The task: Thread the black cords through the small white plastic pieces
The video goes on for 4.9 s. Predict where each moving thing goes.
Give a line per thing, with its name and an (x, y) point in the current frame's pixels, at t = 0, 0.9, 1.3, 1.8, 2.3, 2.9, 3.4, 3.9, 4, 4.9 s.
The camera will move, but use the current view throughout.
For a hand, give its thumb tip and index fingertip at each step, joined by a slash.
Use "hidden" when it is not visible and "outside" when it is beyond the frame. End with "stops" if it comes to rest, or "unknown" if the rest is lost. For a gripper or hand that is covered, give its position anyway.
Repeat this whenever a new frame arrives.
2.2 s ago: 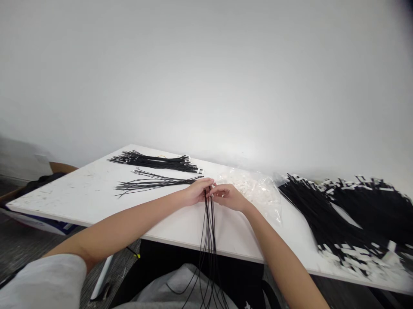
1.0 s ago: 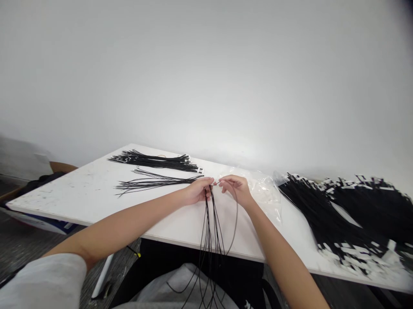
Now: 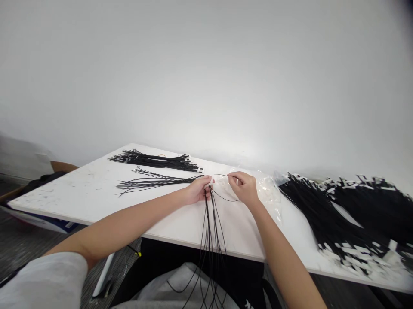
bunch of thin black cords: (211, 220) (211, 220) (212, 220) (212, 221) (212, 221) (211, 221) (211, 220) (211, 217) (211, 216) (210, 206)
right hand: (230, 177)/(228, 178) (226, 181)/(225, 184) (224, 183)/(222, 184) (222, 185)/(221, 188) (219, 189)/(215, 188) (217, 195)/(216, 196) (273, 167)/(259, 166) (282, 166)/(268, 161) (276, 164)/(266, 160) (226, 175)/(224, 182)

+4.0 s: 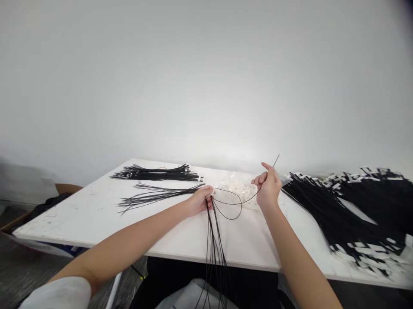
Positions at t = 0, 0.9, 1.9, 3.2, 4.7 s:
bunch of thin black cords: (214, 227) (212, 216) (211, 223) (213, 226) (216, 223)
right hand: (273, 167)/(263, 163) (225, 182)/(223, 190) (222, 195)/(221, 198) (222, 194)/(220, 197) (216, 198)/(210, 201)

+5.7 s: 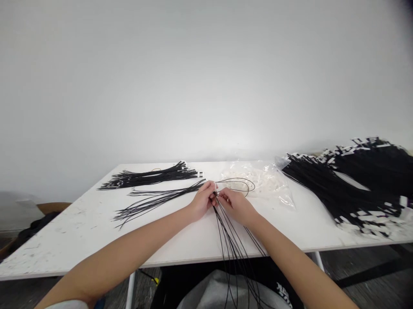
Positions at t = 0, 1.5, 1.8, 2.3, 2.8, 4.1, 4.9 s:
right hand: (221, 198)/(221, 200) (250, 155)/(246, 151) (232, 176)/(230, 178) (228, 181)/(228, 183) (229, 180)/(229, 184) (224, 187)/(222, 186) (221, 190)/(218, 190)

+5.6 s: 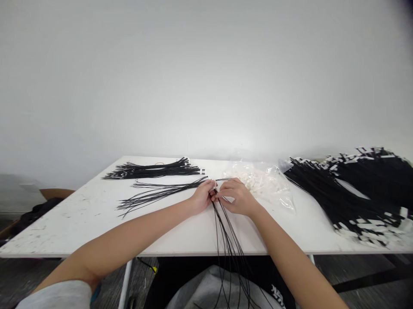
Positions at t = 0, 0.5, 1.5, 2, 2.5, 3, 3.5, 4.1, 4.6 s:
right hand: (222, 197)/(217, 199) (222, 193)/(218, 193) (254, 166)/(254, 169) (235, 178)/(236, 181) (233, 179)/(234, 183) (235, 177)/(238, 183) (230, 182)/(228, 181) stops

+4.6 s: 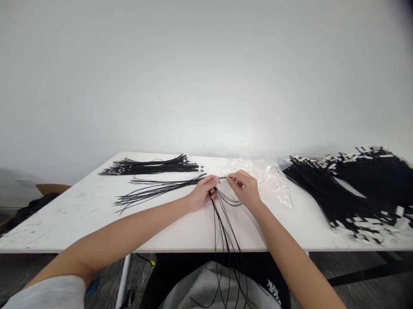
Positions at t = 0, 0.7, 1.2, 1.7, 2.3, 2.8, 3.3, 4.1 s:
right hand: (230, 179)/(227, 179) (227, 182)/(224, 183) (227, 182)/(224, 183) (225, 188)/(220, 189) (229, 182)/(228, 182) (277, 160)/(273, 157) (231, 177)/(233, 180) (232, 177)/(233, 179)

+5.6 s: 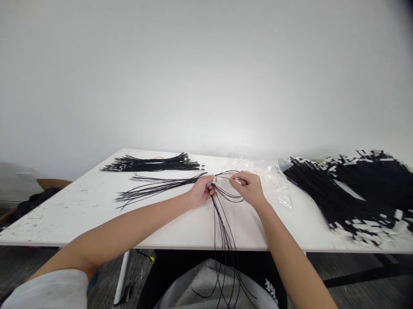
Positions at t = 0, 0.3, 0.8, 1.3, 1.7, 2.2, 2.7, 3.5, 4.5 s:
right hand: (232, 180)/(231, 182) (229, 183)/(228, 186) (232, 182)/(232, 184) (232, 181)/(232, 183) (233, 179)/(231, 180) (228, 182)/(225, 183) (229, 182)/(223, 180) (266, 164)/(261, 164) (241, 180)/(242, 186)

